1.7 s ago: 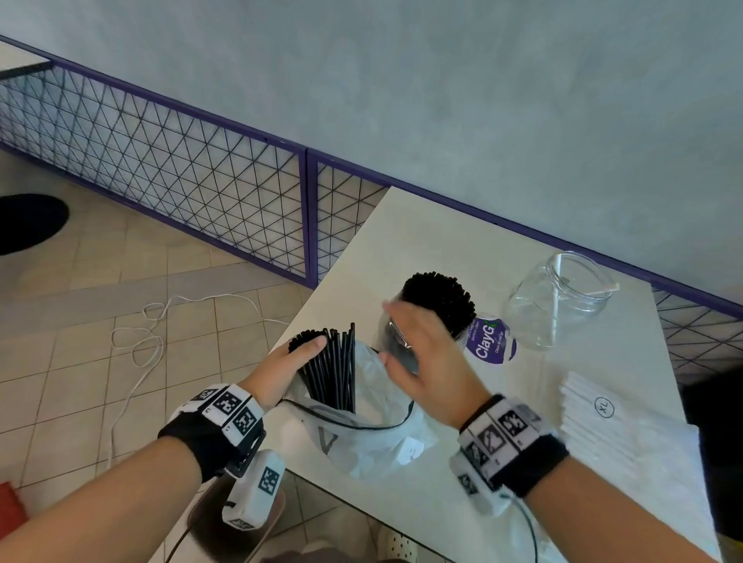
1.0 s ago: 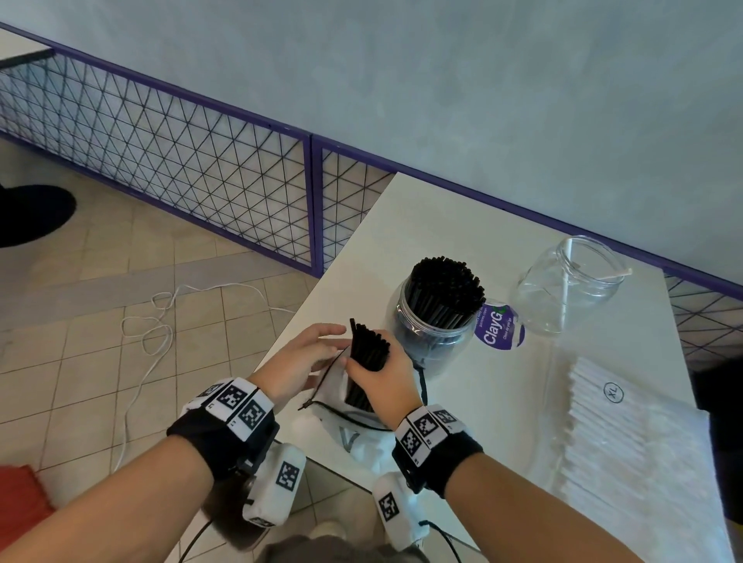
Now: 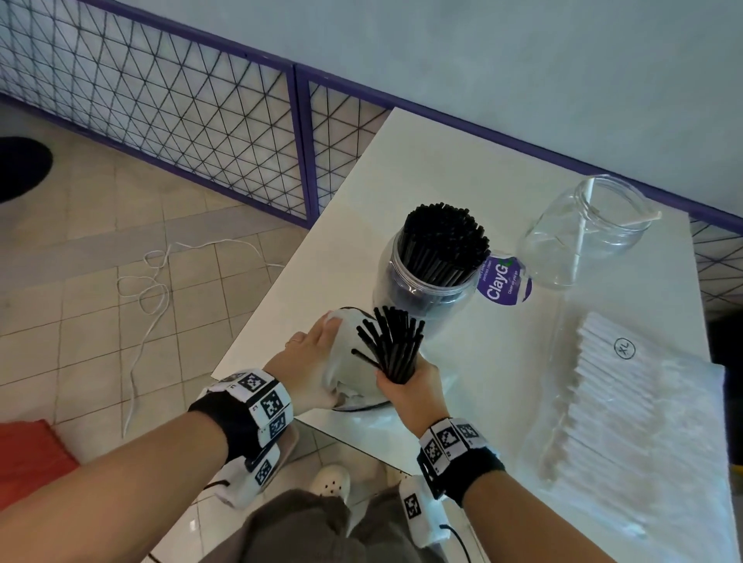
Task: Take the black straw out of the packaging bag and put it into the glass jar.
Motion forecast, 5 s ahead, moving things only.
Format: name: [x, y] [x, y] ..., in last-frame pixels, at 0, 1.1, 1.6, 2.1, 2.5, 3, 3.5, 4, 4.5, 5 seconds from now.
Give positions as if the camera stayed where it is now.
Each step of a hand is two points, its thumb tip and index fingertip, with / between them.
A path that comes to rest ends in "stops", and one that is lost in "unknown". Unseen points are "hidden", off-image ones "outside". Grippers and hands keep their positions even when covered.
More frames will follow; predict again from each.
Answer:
bunch of black straws: [395, 351] [501, 181] [480, 177] [463, 200] [446, 202] [454, 208] [456, 217] [457, 216] [436, 230] hidden
black-rimmed plastic bag: [354, 369] [383, 366] stops
left hand: [347, 402]/[341, 317] [389, 307]/[411, 256] [387, 305]/[409, 259] [390, 303]/[412, 256] [389, 305]/[413, 255] [396, 310]/[413, 255] [395, 315]/[415, 254] [393, 316]/[413, 257] [397, 314]/[415, 255] [396, 273]/[393, 224]
right hand: [379, 377]/[386, 375] [430, 213]/[439, 211] [427, 214]/[434, 212] [414, 238]/[431, 230] [409, 252]/[444, 211] [417, 243]/[464, 193] [429, 229]/[487, 191] [436, 200]/[519, 120] [427, 203]/[415, 183] [473, 241]/[519, 197]

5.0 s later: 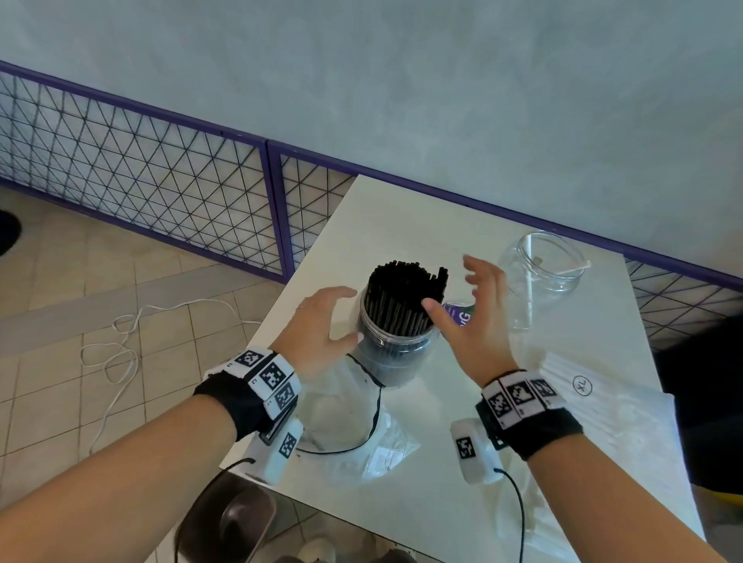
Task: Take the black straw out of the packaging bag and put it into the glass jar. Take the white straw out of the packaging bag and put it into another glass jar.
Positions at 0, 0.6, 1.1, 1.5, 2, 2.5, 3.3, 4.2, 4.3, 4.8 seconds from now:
clear glass jar: [537, 279] [537, 279] [537, 279] [537, 279] [537, 279] [537, 279] [537, 279] [512, 319] [509, 323] [494, 346]
left hand: [360, 332]/[355, 287] [405, 338]/[390, 279] [418, 334]/[399, 275] [402, 329]/[387, 264] [384, 311]/[387, 262] [369, 318]/[360, 259] [346, 322]/[343, 262] unknown
right hand: [424, 300]/[462, 260] [421, 297]/[447, 280] [384, 316]/[424, 261] [389, 310]/[438, 258] [405, 315]/[424, 274] [370, 307]/[381, 258] [364, 307]/[362, 259] unknown

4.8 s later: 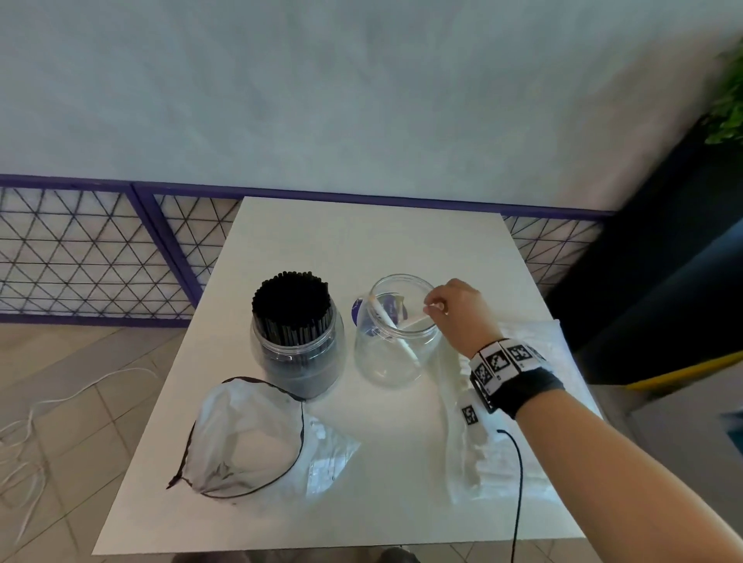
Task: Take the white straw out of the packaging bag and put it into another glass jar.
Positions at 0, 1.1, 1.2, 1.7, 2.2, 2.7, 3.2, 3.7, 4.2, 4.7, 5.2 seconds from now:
clear zip bag of white straws: [517, 409] [517, 409] hidden hidden hidden [540, 407] [595, 401] [500, 383] [558, 344] [481, 372] [490, 366]

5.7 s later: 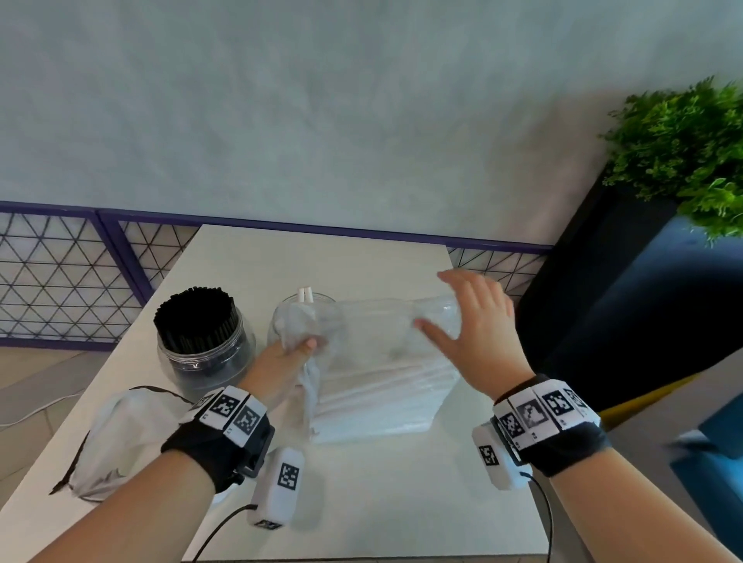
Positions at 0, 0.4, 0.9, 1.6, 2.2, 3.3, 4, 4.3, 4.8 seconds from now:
clear zip bag of white straws: [371, 369] [380, 374] [366, 354] [325, 383] [319, 388] [310, 396] [318, 398] stops
left hand: [314, 337]/[331, 342] [353, 346]/[348, 332] [314, 361]/[283, 311] [285, 368]/[284, 355] [283, 375]/[287, 352] [266, 380]/[289, 341] [278, 360]/[295, 376] [291, 345]/[306, 358] [313, 396]/[300, 348]
right hand: [417, 318]/[440, 272] [416, 358]/[424, 358] [409, 368]/[404, 361] [362, 352]/[360, 338] [331, 401]/[349, 379] [304, 410]/[335, 338] [318, 435]/[330, 347] [319, 431]/[329, 339] [330, 415]/[345, 359]

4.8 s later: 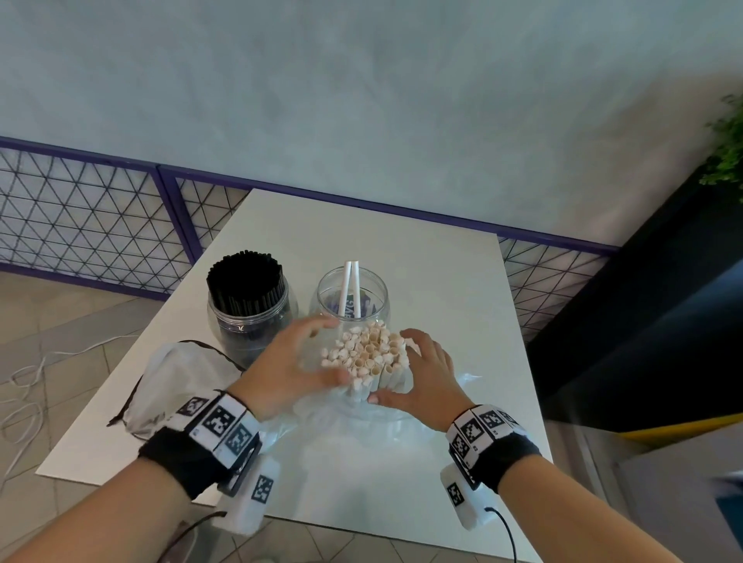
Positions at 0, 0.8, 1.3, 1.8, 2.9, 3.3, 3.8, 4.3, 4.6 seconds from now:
clear zip bag of white straws: [360, 383] [341, 366] [206, 382] [220, 389] [219, 404] [228, 398] [249, 398] [255, 394] [249, 395]
bunch of white straws: hidden hidden hidden hidden [260, 358] [272, 331] [342, 236] [299, 292] [299, 292]
left hand: [359, 378]/[348, 326] [305, 349]/[311, 324] [167, 381]/[169, 351] [192, 404]/[197, 359] [238, 359]/[253, 332] [247, 351]/[253, 331] [247, 351]/[253, 330] [253, 347]/[256, 330] [257, 347]/[262, 325]
right hand: [370, 397]/[387, 342] [354, 377]/[385, 349] [237, 383]/[256, 353] [266, 391]/[279, 368] [247, 371]/[257, 355] [270, 328]/[275, 327] [360, 203]/[375, 195] [364, 255]/[397, 235] [276, 362]/[292, 322]

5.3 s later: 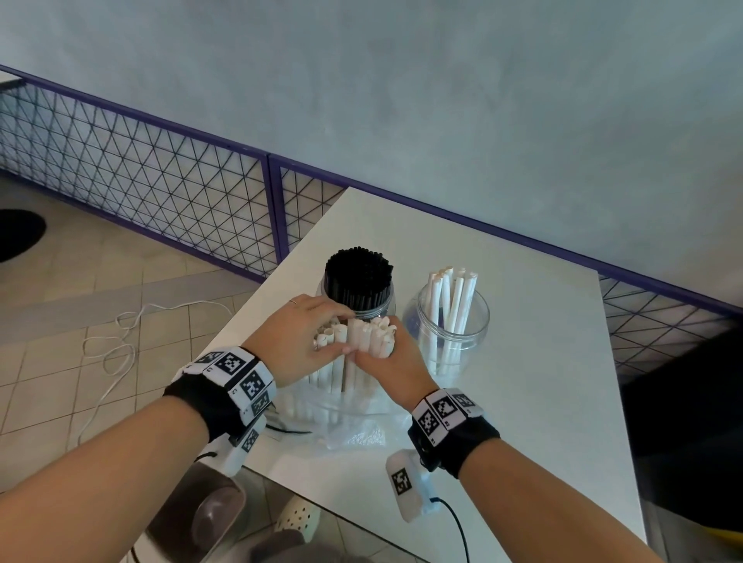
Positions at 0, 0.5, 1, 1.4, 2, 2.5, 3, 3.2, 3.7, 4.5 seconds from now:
clear zip bag of white straws: [337, 397] [344, 400] [352, 396] [352, 395] [352, 393] [352, 391] [352, 394] [352, 394] [351, 393] [334, 398]
bunch of white straws: [369, 354] [408, 327] [510, 244] [478, 295] [443, 311] [449, 307] [445, 307] [446, 308] [457, 308] [457, 308]
left hand: [350, 348]/[353, 314] [350, 339]/[355, 321] [350, 335]/[356, 319] [351, 334]/[357, 318] [352, 334]/[356, 319] [352, 334]/[356, 320] [350, 337]/[356, 322] [349, 337]/[354, 321] [353, 335]/[357, 319] [342, 344]/[337, 290]
right hand: [352, 357]/[362, 325] [401, 293]/[427, 270] [523, 204]/[540, 195] [478, 261]/[509, 253] [415, 277]/[451, 234] [439, 277]/[465, 255] [436, 266]/[445, 262] [436, 273]/[447, 269] [391, 341]/[401, 330] [316, 367]/[339, 310]

